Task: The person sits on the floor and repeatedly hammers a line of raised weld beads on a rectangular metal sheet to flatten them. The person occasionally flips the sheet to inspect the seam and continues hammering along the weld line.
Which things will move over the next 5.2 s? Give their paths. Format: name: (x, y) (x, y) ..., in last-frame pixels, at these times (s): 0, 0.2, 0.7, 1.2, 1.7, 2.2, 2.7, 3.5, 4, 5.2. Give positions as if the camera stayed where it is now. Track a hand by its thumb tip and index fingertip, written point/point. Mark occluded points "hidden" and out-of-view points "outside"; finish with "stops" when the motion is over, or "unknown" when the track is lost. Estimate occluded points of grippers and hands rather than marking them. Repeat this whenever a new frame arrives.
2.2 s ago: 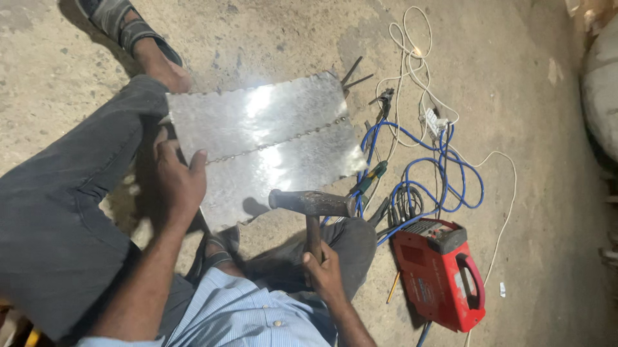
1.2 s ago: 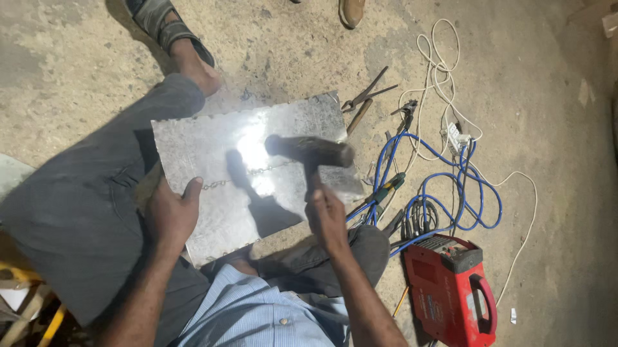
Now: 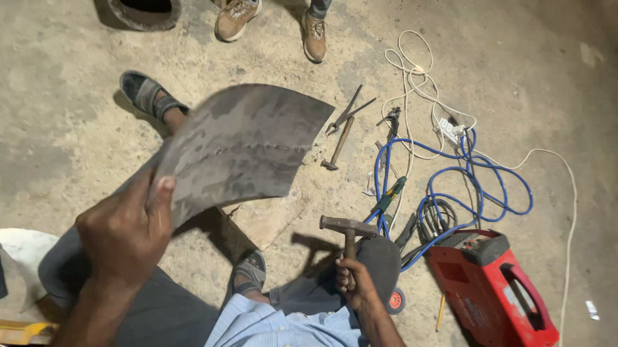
curved metal sheet with weld seam: (241, 149) (251, 222) (254, 290) (267, 286) (301, 255) (296, 245) stops
large hammer with long steel head: (350, 235) (342, 223) (350, 212) stops
left hand: (166, 187)/(161, 185) (209, 273)/(226, 247) (234, 346)/(256, 317) outside/(258, 316) (308, 345)/(314, 284) (311, 281)/(309, 229) (279, 331)/(301, 292) (301, 300)/(301, 259) (306, 296)/(301, 256) (308, 281)/(299, 233)
right hand: (340, 260)/(345, 262) (336, 234)/(336, 239) (353, 252)/(325, 252) (346, 297)/(321, 266) (357, 251)/(342, 247) (347, 251)/(335, 246) (345, 254)/(331, 250) (343, 254)/(329, 251) (347, 253)/(336, 248) (348, 251)/(335, 246)

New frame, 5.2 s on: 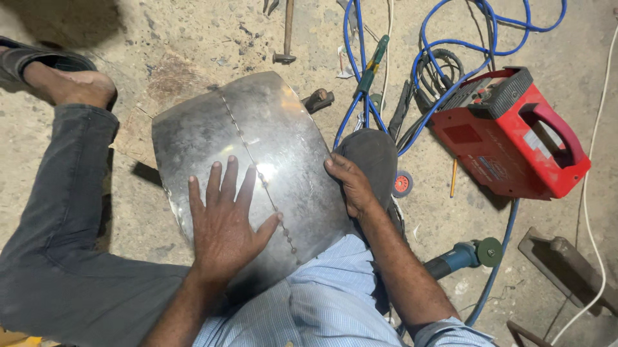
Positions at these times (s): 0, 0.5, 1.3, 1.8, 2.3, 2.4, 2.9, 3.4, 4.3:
curved metal sheet with weld seam: (259, 178) (265, 192) (266, 194) (270, 193) (265, 193) (260, 190) (215, 113) (119, 154) (139, 130)
left hand: (278, 219)/(246, 168) (274, 190)/(239, 150) (195, 203)/(188, 187) (152, 179)/(175, 157) (148, 184)/(167, 167) (152, 185)/(170, 168) (121, 182)/(104, 144) outside (57, 162)/(57, 161)
right hand: (327, 161)/(313, 156) (334, 171)/(320, 167) (340, 154)/(324, 152) (337, 148)/(321, 121) (326, 147)/(315, 116) (322, 147)/(312, 114) (276, 165)/(260, 115) (224, 216)/(192, 204) (327, 109)/(335, 110)

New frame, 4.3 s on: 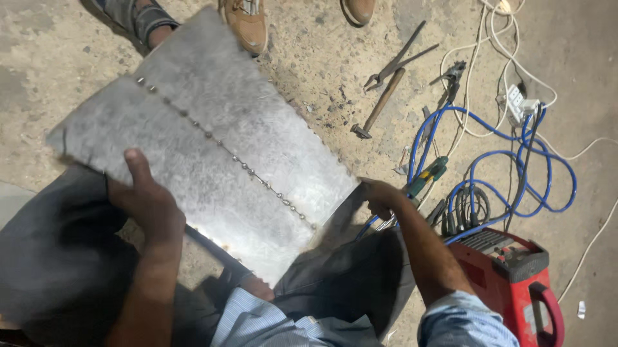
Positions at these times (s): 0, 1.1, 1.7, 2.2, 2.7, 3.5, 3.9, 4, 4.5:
curved metal sheet with weld seam: (222, 152) (269, 105) (265, 100) (265, 99) (256, 90) (242, 74) (233, 72) (232, 76) (233, 69)
large hammer with long steel head: hidden (468, 257) (513, 268) (499, 255) (411, 212) (311, 184) (432, 263) (320, 194) (339, 194)
left hand: (131, 149)/(121, 138) (219, 68)/(185, 69) (206, 73)/(180, 79) (202, 68)/(176, 68) (192, 70)/(160, 60) (164, 56)/(127, 54) (149, 60)/(108, 57) (144, 60)/(103, 59) (150, 55)/(111, 57)
right hand: (362, 197)/(367, 201) (416, 247)/(396, 227) (406, 246)/(392, 211) (418, 253)/(382, 233) (375, 245)/(363, 241) (335, 215)/(339, 211) (364, 235)/(358, 219) (332, 224)/(340, 210) (333, 211)/(343, 205)

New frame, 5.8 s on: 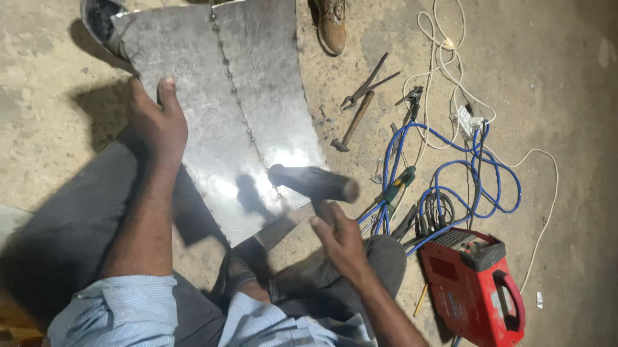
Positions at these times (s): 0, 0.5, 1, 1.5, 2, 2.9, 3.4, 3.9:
curved metal sheet with weld seam: (238, 108) (255, 126) (267, 142) (265, 152) (267, 165) (265, 175) (264, 180) (260, 179)
large hammer with long steel head: (315, 189) (299, 185) (321, 197) (359, 221) (391, 228) (387, 150) (345, 156) (293, 174)
left hand: (170, 79)/(146, 79) (193, 87)/(169, 86) (210, 95)/(188, 98) (210, 102)/(189, 96) (214, 109)/(190, 101) (218, 118)/(197, 116) (221, 120)/(199, 113) (231, 118)/(194, 91)
right hand: (315, 218)/(320, 207) (306, 216)/(316, 208) (321, 215)/(331, 197) (330, 214)/(336, 206) (341, 217)/(349, 197) (360, 199)/(355, 192) (337, 200)/(334, 191) (302, 206)/(314, 191)

